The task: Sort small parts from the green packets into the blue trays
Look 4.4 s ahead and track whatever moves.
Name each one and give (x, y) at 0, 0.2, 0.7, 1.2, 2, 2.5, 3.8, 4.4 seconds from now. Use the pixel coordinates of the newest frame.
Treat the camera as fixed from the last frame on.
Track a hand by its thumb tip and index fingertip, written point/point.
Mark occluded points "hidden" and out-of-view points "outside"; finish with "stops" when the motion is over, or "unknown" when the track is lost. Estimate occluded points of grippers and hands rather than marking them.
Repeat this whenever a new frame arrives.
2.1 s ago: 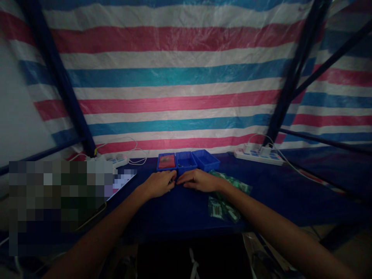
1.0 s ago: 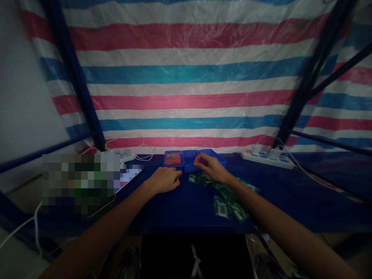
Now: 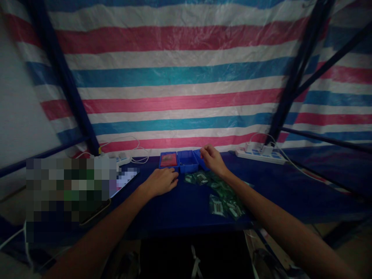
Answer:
right hand: (201, 148)/(202, 154) (200, 149)/(202, 152) (197, 153)/(201, 151) (199, 151)/(200, 151) (197, 153)/(198, 152) stops

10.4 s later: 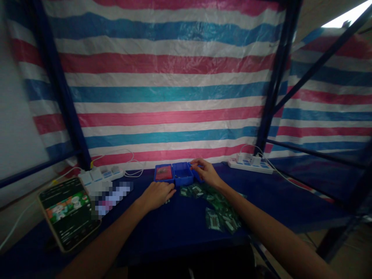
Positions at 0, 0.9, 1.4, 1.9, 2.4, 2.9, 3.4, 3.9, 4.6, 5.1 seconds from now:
left hand: (174, 192)/(171, 193) (173, 187)/(169, 188) (168, 195)/(165, 200) (167, 198)/(169, 200) (166, 198)/(169, 200) (165, 200)/(168, 202) (166, 201)/(167, 201) (166, 198)/(166, 199) (172, 190)/(168, 188) (176, 196)/(170, 195)

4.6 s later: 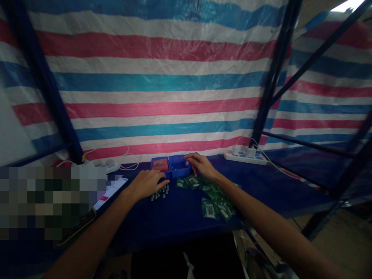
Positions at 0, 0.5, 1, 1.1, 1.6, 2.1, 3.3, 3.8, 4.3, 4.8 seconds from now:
left hand: (169, 182)/(165, 180) (172, 187)/(166, 187) stops

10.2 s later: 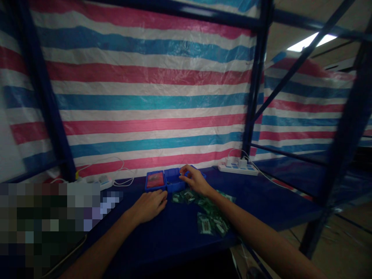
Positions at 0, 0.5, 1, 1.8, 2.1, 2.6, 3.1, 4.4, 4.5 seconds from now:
small green packet of parts: (189, 196) (189, 196) (189, 196) (189, 196) (189, 196) (189, 196) (189, 194) (178, 167) (176, 171)
left hand: (166, 201)/(165, 203) (166, 201)/(164, 203) (166, 202)/(164, 203) (166, 202)/(164, 203) (166, 201)/(164, 203) (166, 201)/(163, 203) (167, 202)/(167, 196) (169, 178)/(169, 167) (170, 178)/(172, 164)
right hand: (180, 177)/(181, 174) (184, 170)/(182, 170) (181, 176)/(181, 173) (183, 175)/(182, 173) (183, 180)/(181, 178) (182, 187)/(185, 188) (188, 204)/(182, 193) (181, 162)/(184, 164) (179, 165)/(182, 165)

